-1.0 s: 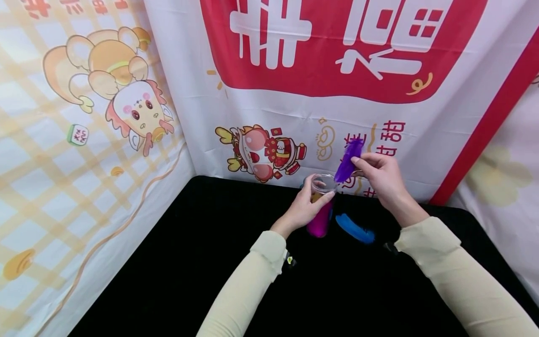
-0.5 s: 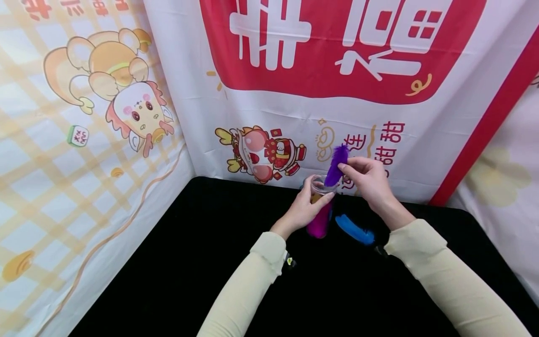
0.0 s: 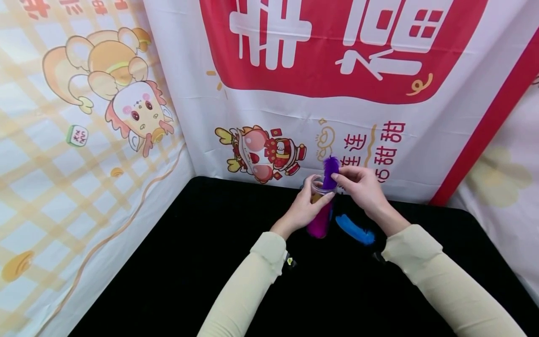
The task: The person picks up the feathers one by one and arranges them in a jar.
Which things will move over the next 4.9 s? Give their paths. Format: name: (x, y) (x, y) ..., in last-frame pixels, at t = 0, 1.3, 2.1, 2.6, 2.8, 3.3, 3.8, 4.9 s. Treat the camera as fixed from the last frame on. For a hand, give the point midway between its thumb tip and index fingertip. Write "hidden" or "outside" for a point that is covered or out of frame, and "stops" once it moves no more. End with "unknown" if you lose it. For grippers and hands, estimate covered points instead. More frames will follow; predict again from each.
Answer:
purple feather: (330, 177) (321, 219) stops
blue feather: (356, 228) (356, 228) (356, 228) (356, 228) (352, 226) (350, 226) (350, 225) (351, 214)
right hand: (327, 174) (344, 184) (347, 211) (345, 221) (344, 224) (344, 228) (344, 228) (349, 209)

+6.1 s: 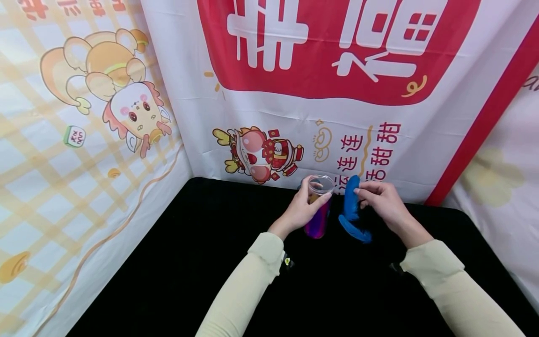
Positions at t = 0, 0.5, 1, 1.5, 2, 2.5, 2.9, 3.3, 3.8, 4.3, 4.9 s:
blue feather: (351, 198) (354, 186) (343, 174) (337, 168) (328, 170) (318, 221) stops
right hand: (349, 188) (351, 176) (342, 166) (338, 159) (330, 160) (327, 169) (334, 173) (340, 182) (343, 192) (343, 207) (345, 218)

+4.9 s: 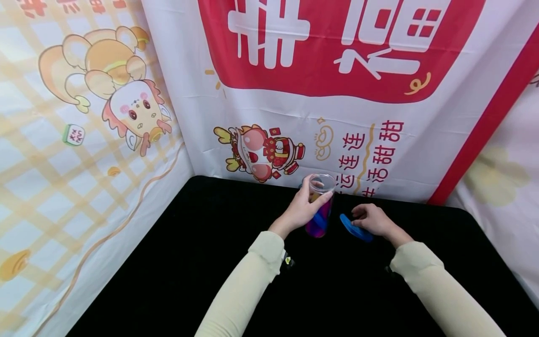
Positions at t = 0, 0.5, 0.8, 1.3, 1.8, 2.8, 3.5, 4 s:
blue feather: (355, 230) (354, 230) (354, 232) (355, 234) (356, 230) (352, 191) (350, 175) (336, 163)
right hand: (347, 218) (345, 223) (345, 227) (345, 231) (347, 221) (351, 182) (351, 164) (341, 153)

